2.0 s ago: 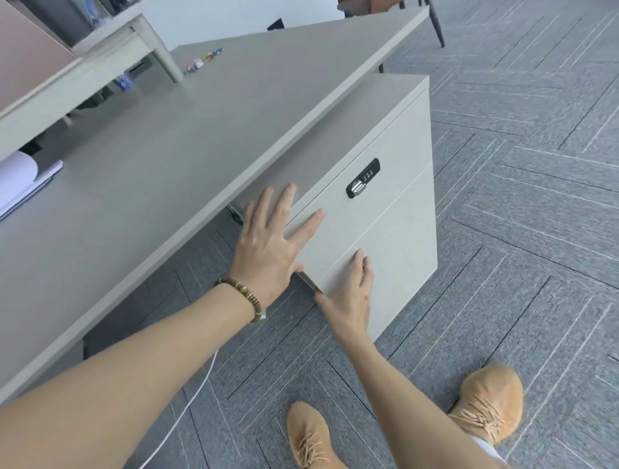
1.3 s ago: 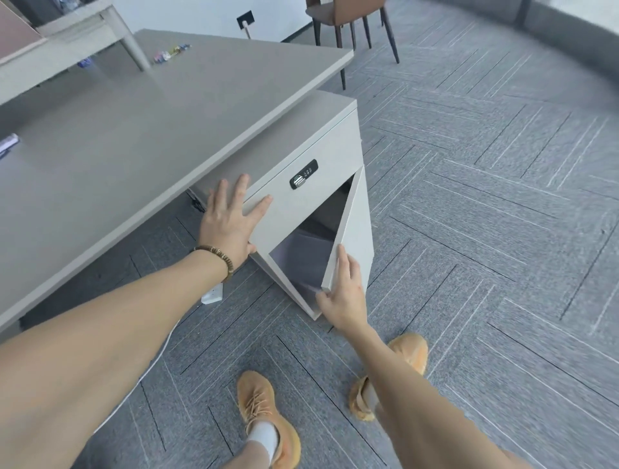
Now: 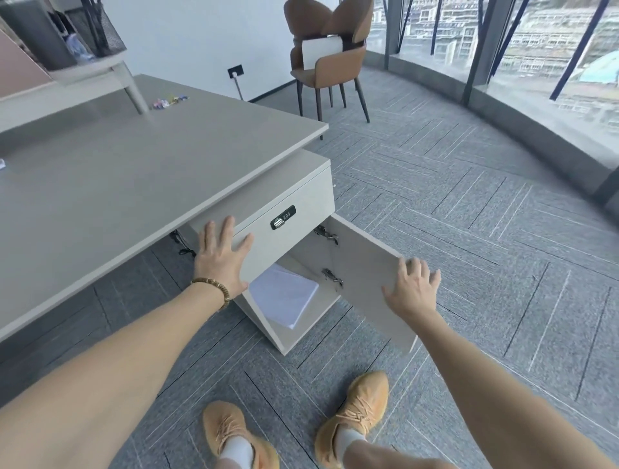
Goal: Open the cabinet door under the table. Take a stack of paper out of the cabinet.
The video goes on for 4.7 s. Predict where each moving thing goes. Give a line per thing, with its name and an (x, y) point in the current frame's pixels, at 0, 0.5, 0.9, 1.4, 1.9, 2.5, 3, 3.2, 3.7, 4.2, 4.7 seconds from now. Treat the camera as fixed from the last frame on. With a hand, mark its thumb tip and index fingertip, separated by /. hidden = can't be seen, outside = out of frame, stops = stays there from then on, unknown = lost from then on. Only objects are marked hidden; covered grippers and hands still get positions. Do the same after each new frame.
grey cabinet door: (371, 278) (387, 270) (400, 268) stops
stack of white paper: (281, 294) (281, 294) (281, 294) (281, 294) (279, 285) (285, 290) (300, 305) (300, 307) (307, 318) (312, 310) (328, 297)
left hand: (247, 285)/(248, 236) (259, 278)/(248, 239) (292, 294)/(291, 279) (294, 312)/(284, 307) (295, 313)/(281, 315) (301, 315)/(280, 319) (307, 331)/(288, 337) (303, 335)/(288, 344) (307, 339)/(301, 339) (306, 328)/(298, 325) (315, 324)/(308, 320)
right hand: (383, 284)/(404, 258) (368, 275)/(398, 248) (322, 272)/(337, 257) (307, 294)/(316, 284) (300, 290)/(309, 280) (311, 298)/(319, 290) (327, 308)/(332, 314) (324, 311)/(327, 317) (331, 323)/(332, 323) (337, 317)/(341, 316) (362, 303)/(367, 307)

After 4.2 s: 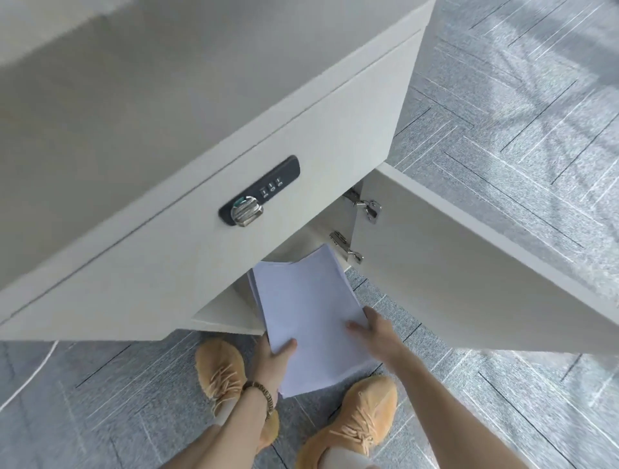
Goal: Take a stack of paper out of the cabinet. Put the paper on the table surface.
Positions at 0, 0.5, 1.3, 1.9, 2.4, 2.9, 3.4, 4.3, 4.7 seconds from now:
stack of white paper: (311, 321) outside hidden hidden hidden hidden hidden hidden hidden
left hand: (298, 342)/(287, 328) outside/(304, 437) unknown
right hand: (349, 326)/(356, 324) (453, 468)/(455, 459) unknown

